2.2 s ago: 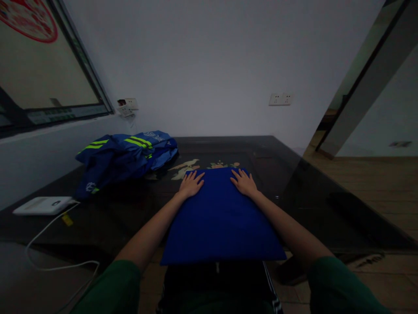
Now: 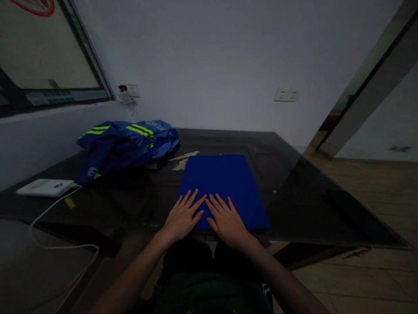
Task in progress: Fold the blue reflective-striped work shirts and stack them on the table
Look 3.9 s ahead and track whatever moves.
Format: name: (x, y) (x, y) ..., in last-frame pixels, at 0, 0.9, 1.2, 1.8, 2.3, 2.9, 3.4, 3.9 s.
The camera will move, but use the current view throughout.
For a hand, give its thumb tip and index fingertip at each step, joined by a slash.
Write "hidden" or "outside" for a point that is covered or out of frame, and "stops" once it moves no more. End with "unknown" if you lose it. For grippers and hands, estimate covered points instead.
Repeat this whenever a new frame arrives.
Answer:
folded blue work shirt: (219, 187) (219, 187) (219, 187) (219, 187) (219, 187) (222, 189) (223, 186) (259, 169)
left hand: (204, 213)/(206, 197) (188, 171)/(186, 174) (193, 156)/(190, 161) (191, 157)/(190, 159) (190, 158)/(189, 154) (197, 215)/(204, 198) (197, 222)/(207, 209) (253, 198)/(256, 187)
right hand: (205, 220)/(204, 201) (244, 194)/(242, 187) (212, 202)/(207, 191) (186, 236)/(181, 213) (176, 230)/(170, 221) (258, 198)/(257, 187) (253, 197)/(249, 186) (291, 176)/(283, 170)

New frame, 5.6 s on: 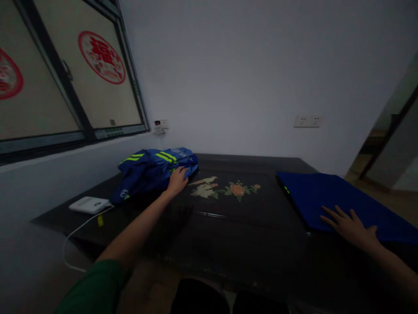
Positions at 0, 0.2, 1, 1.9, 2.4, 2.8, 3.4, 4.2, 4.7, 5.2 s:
dark blue reflective-striped work shirt: (140, 173) (139, 174) (163, 171) (242, 232) (232, 229) (233, 225) (225, 227) (248, 250) (240, 251) (247, 257)
left hand: (187, 177)/(188, 169) (149, 172)/(139, 159) (174, 144)/(179, 136) (190, 228)/(197, 202) unknown

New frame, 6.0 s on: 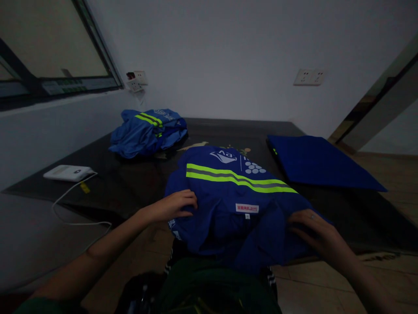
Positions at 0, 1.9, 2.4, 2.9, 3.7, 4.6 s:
dark blue reflective-striped work shirt: (235, 205) (257, 67) (241, 113) (233, 135) (222, 200) (220, 193)

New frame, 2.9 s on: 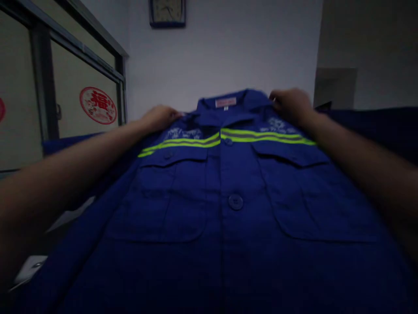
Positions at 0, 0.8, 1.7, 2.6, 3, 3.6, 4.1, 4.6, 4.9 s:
dark blue reflective-striped work shirt: (222, 214) (219, 305) (215, 291) (217, 283) stops
left hand: (180, 119)/(174, 122) (205, 231)/(208, 227) (203, 213)/(205, 210) (207, 212)/(205, 214) stops
right hand: (261, 121)/(265, 120) (226, 234)/(225, 227) (231, 217)/(224, 216) (228, 212)/(225, 214) (229, 213)/(227, 215) (229, 212)/(226, 209) (228, 211)/(227, 212) (219, 215)/(223, 218) (220, 215)/(223, 214)

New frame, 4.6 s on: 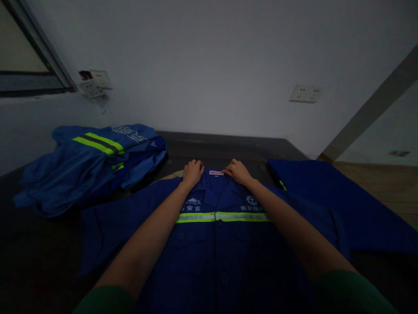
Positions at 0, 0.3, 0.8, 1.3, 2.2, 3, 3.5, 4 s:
dark blue reflective-striped work shirt: (217, 249) (217, 249) (214, 250) (213, 250) (221, 281) outside (218, 282) outside
left hand: (203, 167)/(202, 168) (203, 168)/(202, 166) (203, 181)/(202, 171) (207, 183)/(202, 172) (102, 222)/(88, 214) outside outside unknown
right hand: (222, 172)/(226, 174) (223, 170)/(226, 169) (230, 178)/(229, 171) (227, 181)/(229, 171) (184, 238)/(187, 214) (172, 212)/(171, 198) (128, 216)/(135, 200) (157, 174)/(151, 176)

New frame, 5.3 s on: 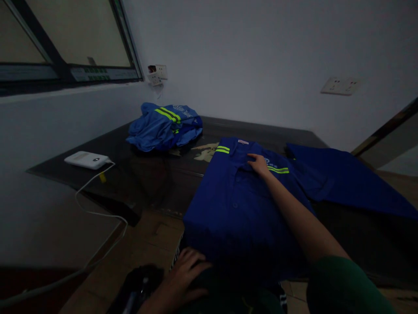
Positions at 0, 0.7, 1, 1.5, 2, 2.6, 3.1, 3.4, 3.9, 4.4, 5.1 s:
left hand: (200, 283)/(210, 266) (197, 252)/(196, 245) (207, 248)/(206, 240) (190, 258)/(199, 243) (230, 141)/(230, 143) (228, 146)/(226, 147) (226, 155)/(222, 149) (225, 155)/(223, 149) (215, 149)/(210, 145) (224, 154)/(221, 149) (224, 172)/(225, 163)
right hand: (248, 162)/(246, 154) (243, 164)/(243, 155) (243, 165)/(241, 157) (244, 169)/(242, 162) (244, 175)/(243, 161) (246, 176)/(246, 168) (249, 160)/(250, 157) (257, 165)/(256, 159) (258, 167)/(256, 161) (257, 166)/(254, 162) (238, 180)/(236, 177)

